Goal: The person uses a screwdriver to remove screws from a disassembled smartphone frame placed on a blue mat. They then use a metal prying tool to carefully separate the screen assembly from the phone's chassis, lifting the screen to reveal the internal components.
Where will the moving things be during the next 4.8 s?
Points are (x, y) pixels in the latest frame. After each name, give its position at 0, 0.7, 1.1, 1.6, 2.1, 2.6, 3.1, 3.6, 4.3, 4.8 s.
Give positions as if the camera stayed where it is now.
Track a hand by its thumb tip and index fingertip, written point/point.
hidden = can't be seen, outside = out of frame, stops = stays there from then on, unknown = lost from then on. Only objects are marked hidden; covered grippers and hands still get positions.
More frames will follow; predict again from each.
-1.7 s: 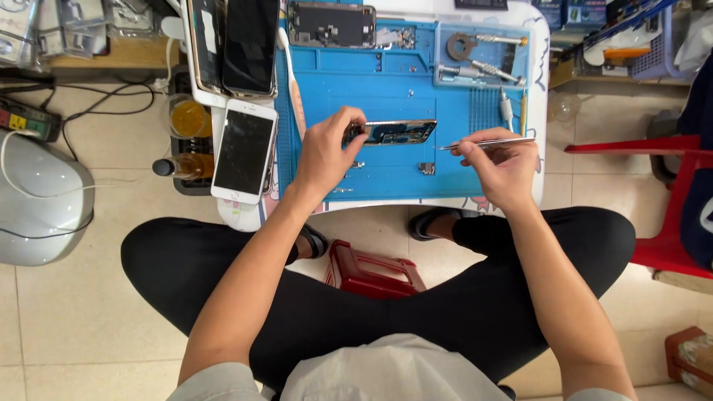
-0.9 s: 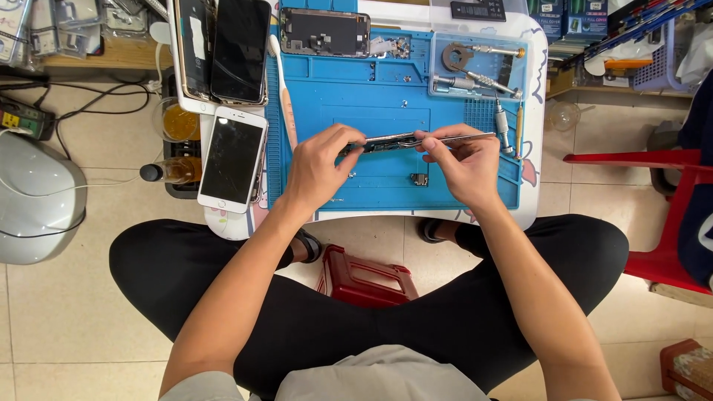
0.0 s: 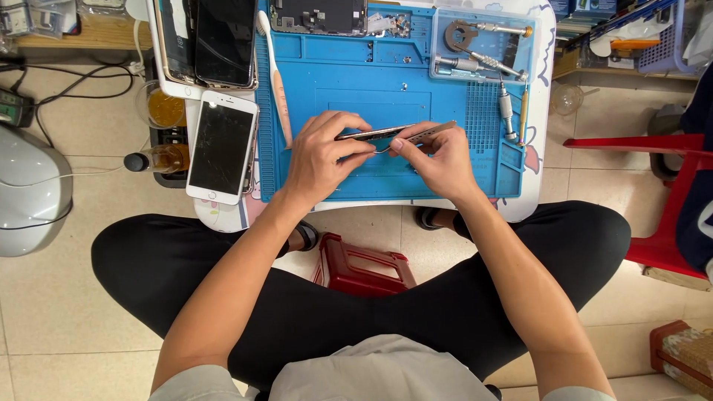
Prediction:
curved metal tweezers: (417, 137) (485, 180) (468, 154) stops
gold precision screwdriver: (524, 115) (524, 115) (524, 115) (514, 99) (454, 129) (431, 124) (422, 130) stops
left hand: (372, 148)/(367, 153) (373, 137)/(376, 140) stops
right hand: (394, 139)/(392, 141) (488, 167)/(481, 156) (531, 115)/(534, 107) (517, 104)/(525, 76) (448, 122)/(438, 128) (424, 117)/(417, 126) (413, 123)/(408, 134) stops

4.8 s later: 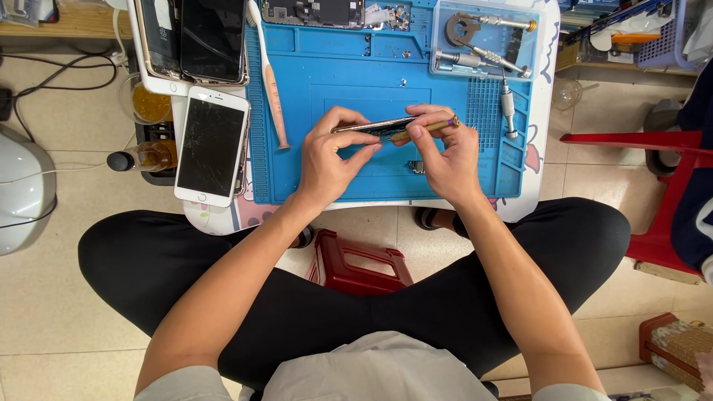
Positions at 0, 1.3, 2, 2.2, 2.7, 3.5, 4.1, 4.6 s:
opened smartphone chassis: (378, 127) (380, 127) (378, 126) (374, 129) (360, 127) (343, 126) stops
gold precision screwdriver: (422, 130) (421, 129) (421, 128) (417, 130) (402, 125) (354, 120) stops
left hand: (379, 143)/(378, 141) (379, 142)/(378, 140) (358, 146)/(363, 142) (335, 141)/(336, 130) (321, 139)/(344, 107) (328, 133)/(345, 105) stops
right hand: (410, 126)/(403, 134) (409, 126)/(404, 131) (411, 122)/(406, 131) (407, 125)/(402, 133) (402, 115)/(392, 123) (348, 121)/(350, 126) stops

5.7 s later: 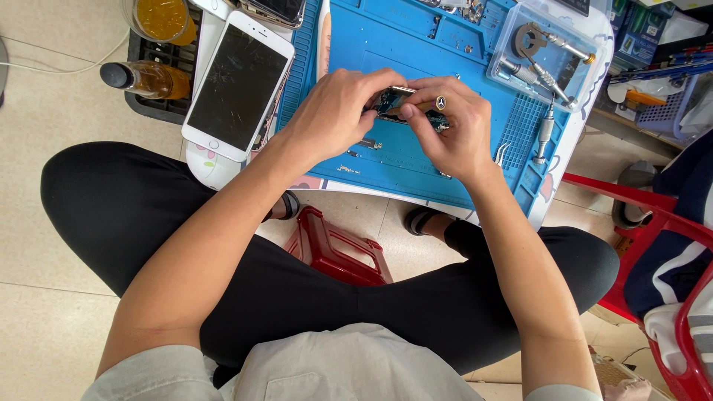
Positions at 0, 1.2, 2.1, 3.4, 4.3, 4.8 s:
opened smartphone chassis: (399, 106) (399, 106) (404, 106) (408, 121) stops
gold precision screwdriver: (420, 107) (416, 110) (422, 108) (423, 123) stops
left hand: (375, 112)/(403, 84) (376, 122)/(402, 87) (374, 120)/(403, 89) (362, 134)/(369, 125) (364, 138)/(364, 126) (366, 132)/(363, 120)
right hand: (408, 102)/(409, 108) (408, 105)/(407, 111) (413, 105)/(413, 109) (416, 120)/(416, 124) (417, 115)/(416, 116) (419, 116)/(418, 119)

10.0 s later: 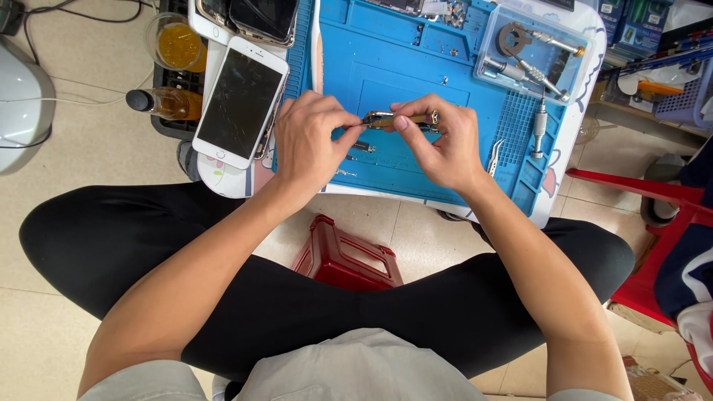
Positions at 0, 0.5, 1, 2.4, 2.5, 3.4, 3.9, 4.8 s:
opened smartphone chassis: (389, 120) (389, 122) (389, 120) (382, 116) (380, 114) (378, 115) (376, 115) (365, 114)
gold precision screwdriver: (399, 121) (400, 122) (403, 126) (397, 119) (397, 118) (393, 120) (382, 115) (374, 114)
left hand: (357, 125)/(358, 125) (355, 129)/(356, 124) (355, 124)/(368, 114) (358, 124)/(361, 122) (358, 123)/(360, 122) (358, 124)/(361, 123) (358, 124)/(363, 121) (354, 123)/(357, 125)
right hand: (399, 114)/(398, 119) (399, 115)/(397, 119) (396, 123)/(397, 129) (389, 113)/(393, 118) (390, 113)/(392, 118) (388, 116)/(391, 120) (381, 105)/(382, 114) (370, 108)/(373, 106)

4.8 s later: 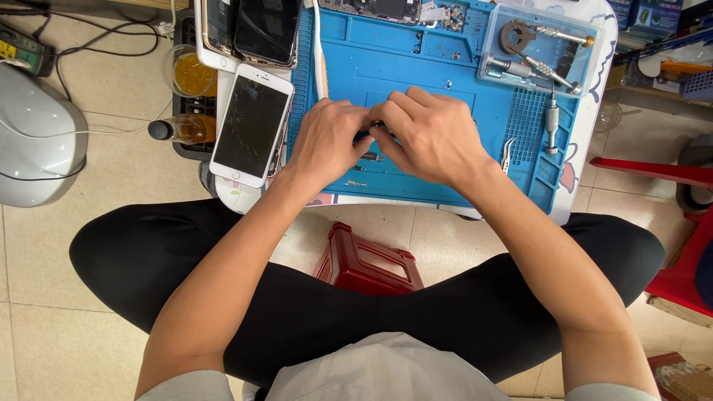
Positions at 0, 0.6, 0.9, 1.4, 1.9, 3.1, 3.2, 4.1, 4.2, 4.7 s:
opened smartphone chassis: (373, 127) (369, 132) (368, 130) (370, 130) (371, 129) (416, 127) (417, 127) (444, 101) (454, 109) (474, 148)
gold precision screwdriver: (381, 127) (413, 124) (430, 122) (430, 125) (431, 125) (618, 117) (606, 118) (588, 120) (608, 122) (611, 129)
left hand: (364, 135)/(366, 137) (367, 137)/(363, 139) (368, 136)/(361, 141) (368, 136)/(362, 144) (368, 136)/(362, 142) (380, 134)/(383, 123) (381, 135)/(382, 125) (406, 111)/(406, 102) (417, 113)/(416, 103) (441, 124)/(443, 120)
right hand: (377, 122)/(380, 120) (376, 121)/(384, 126) (383, 118)/(393, 133) (373, 126)/(385, 120) (381, 121)/(396, 135) (615, 129)/(628, 114) (605, 133)/(618, 120) (592, 131)/(598, 128) (607, 123)/(603, 119) (513, 136)/(496, 133)

